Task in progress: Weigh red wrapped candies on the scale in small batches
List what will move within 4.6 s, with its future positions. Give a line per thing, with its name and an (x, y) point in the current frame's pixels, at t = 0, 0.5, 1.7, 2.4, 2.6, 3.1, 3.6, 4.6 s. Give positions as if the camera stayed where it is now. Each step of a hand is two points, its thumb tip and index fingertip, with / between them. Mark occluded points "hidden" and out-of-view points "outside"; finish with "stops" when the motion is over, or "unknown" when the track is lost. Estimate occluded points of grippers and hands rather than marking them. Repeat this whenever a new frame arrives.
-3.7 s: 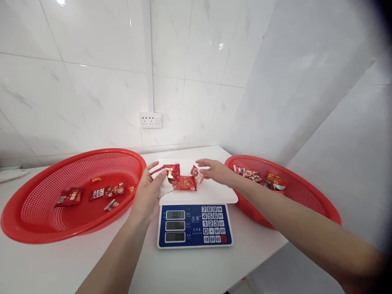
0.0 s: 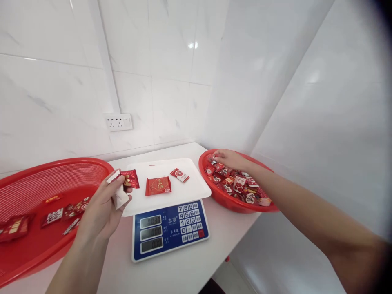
red candy packet with gold print: (130, 180) (127, 179) (148, 189) (180, 186) (176, 192) stops
white candy packet with red stripe: (118, 189) (114, 190) (130, 189) (128, 192) (130, 189) (154, 197) (156, 190) (143, 180)
dark red and black candy packet: (214, 158) (187, 175) hidden (177, 175) stops
left hand: (127, 175)/(126, 172) (121, 176)/(121, 170) (141, 183)/(131, 169) (128, 185)/(124, 172) (134, 189)/(126, 170) (159, 206)/(147, 169) (156, 196)/(154, 174) (142, 185)/(141, 183)
right hand: (214, 159)/(212, 159) (183, 171)/(183, 169) (153, 189)/(156, 191) (180, 179)/(184, 184) (178, 174)/(177, 178) (160, 191)/(163, 195) (162, 182)/(167, 186) (220, 179)/(219, 179)

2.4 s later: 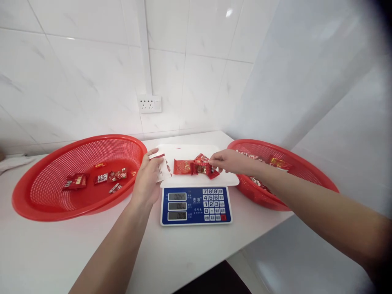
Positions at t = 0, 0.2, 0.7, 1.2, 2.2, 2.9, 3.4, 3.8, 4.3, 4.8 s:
white candy packet with red stripe: (162, 166) (163, 163) (187, 173) (189, 167) (175, 157) (190, 170) (203, 161) stops
left hand: (163, 159)/(158, 148) (168, 164)/(159, 146) (191, 182)/(179, 147) (189, 173)/(186, 153) (176, 160)/(174, 159) (192, 172)/(186, 167) (167, 154)/(158, 141) (143, 147)/(137, 136) (153, 150)/(145, 138) (163, 153)/(155, 139)
right hand: (209, 162)/(211, 168) (207, 157)/(205, 161) (192, 169)/(194, 174) (195, 161)/(198, 166) (250, 170)/(248, 170) (198, 168)/(191, 164) (212, 158)/(202, 159) (248, 195)/(243, 198) (248, 197)/(243, 203) (217, 194)/(212, 183)

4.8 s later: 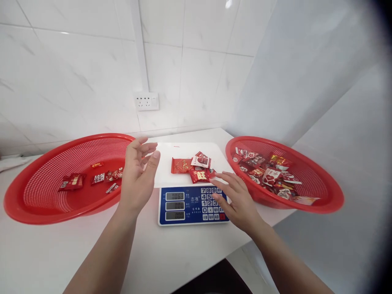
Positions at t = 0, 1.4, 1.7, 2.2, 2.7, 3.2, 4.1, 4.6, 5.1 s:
red plastic basket: hidden hidden hidden outside (87, 175) stops
flat orange-red candy packet: (181, 166) (181, 166) (181, 166) (181, 166) (181, 166) (180, 164) (178, 162) (178, 164) (151, 163)
small red and white candy packet: (213, 174) (213, 174) (213, 174) (213, 174) (213, 174) (213, 174) (213, 174) (197, 157) (181, 140)
red candy packet with gold print: (200, 176) (200, 176) (200, 176) (200, 176) (200, 176) (200, 168) (107, 177) stops
white candy packet with red stripe: (201, 162) (201, 162) (201, 162) (201, 162) (201, 162) (200, 158) (114, 168) stops
dark red and black candy packet: (218, 162) (218, 162) (218, 162) (218, 162) (218, 162) (218, 162) (218, 162) (222, 163) (190, 133)
left hand: (158, 153)/(149, 138) (86, 209)/(80, 193) (41, 229)/(17, 204) (93, 194)/(77, 181) (177, 175)/(170, 156) (209, 175)/(202, 159) (182, 157)/(173, 144) (219, 163)/(207, 160) (187, 137)/(176, 140)
right hand: (215, 194)/(210, 183) (243, 199)/(237, 199) stops

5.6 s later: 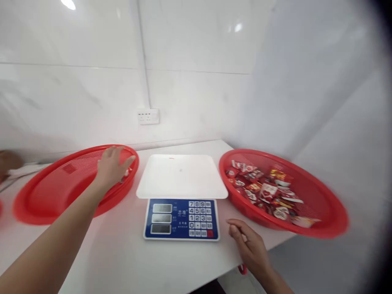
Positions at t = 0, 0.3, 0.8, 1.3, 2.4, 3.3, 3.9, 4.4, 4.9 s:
flat orange-red candy packet: (123, 170) (110, 169) stops
small red and white candy packet: (153, 160) (143, 163) (126, 169) stops
dark red packet with white lettering: hidden hidden hidden hidden (162, 194) (178, 183) stops
small red and black candy: hidden hidden hidden hidden (162, 169) (179, 168) hidden hidden hidden
narrow red and white candy: hidden hidden hidden hidden hidden hidden (170, 185) (177, 180) (173, 170)
red packet with white label: hidden hidden hidden hidden (152, 172) (148, 177) (152, 177) (155, 178) (150, 182)
left hand: (134, 155)/(126, 149) (154, 161)/(148, 149) (155, 172)/(154, 163) (147, 169)/(147, 161) (155, 171)/(154, 161) (152, 167)/(155, 167) (171, 188)/(167, 173) (160, 175)/(161, 172) (150, 173)/(149, 165)
right hand: (233, 227)/(227, 225) (258, 195)/(249, 190) unknown

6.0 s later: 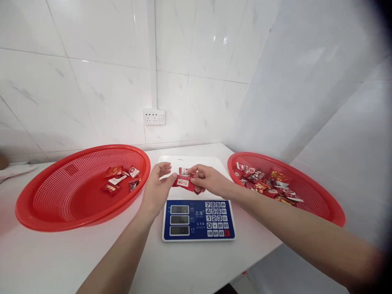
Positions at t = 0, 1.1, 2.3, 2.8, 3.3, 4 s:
red packet with white label: (183, 183) (173, 181) stops
orange-red patterned candy packet: hidden hidden hidden (267, 173) (205, 170) (185, 184)
left hand: (176, 173)/(170, 166) (171, 169)/(163, 159) (172, 169)/(164, 159) (174, 169)/(166, 160) (169, 167)/(162, 158) (167, 168)/(161, 158)

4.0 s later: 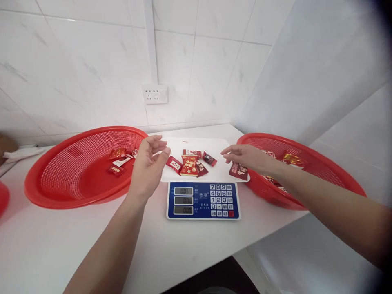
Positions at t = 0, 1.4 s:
right hand: (222, 156)/(221, 158) (260, 194)/(257, 194)

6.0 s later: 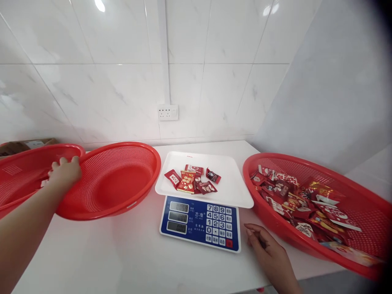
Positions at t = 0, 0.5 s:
left hand: (82, 159)/(82, 159) (177, 183)/(181, 177)

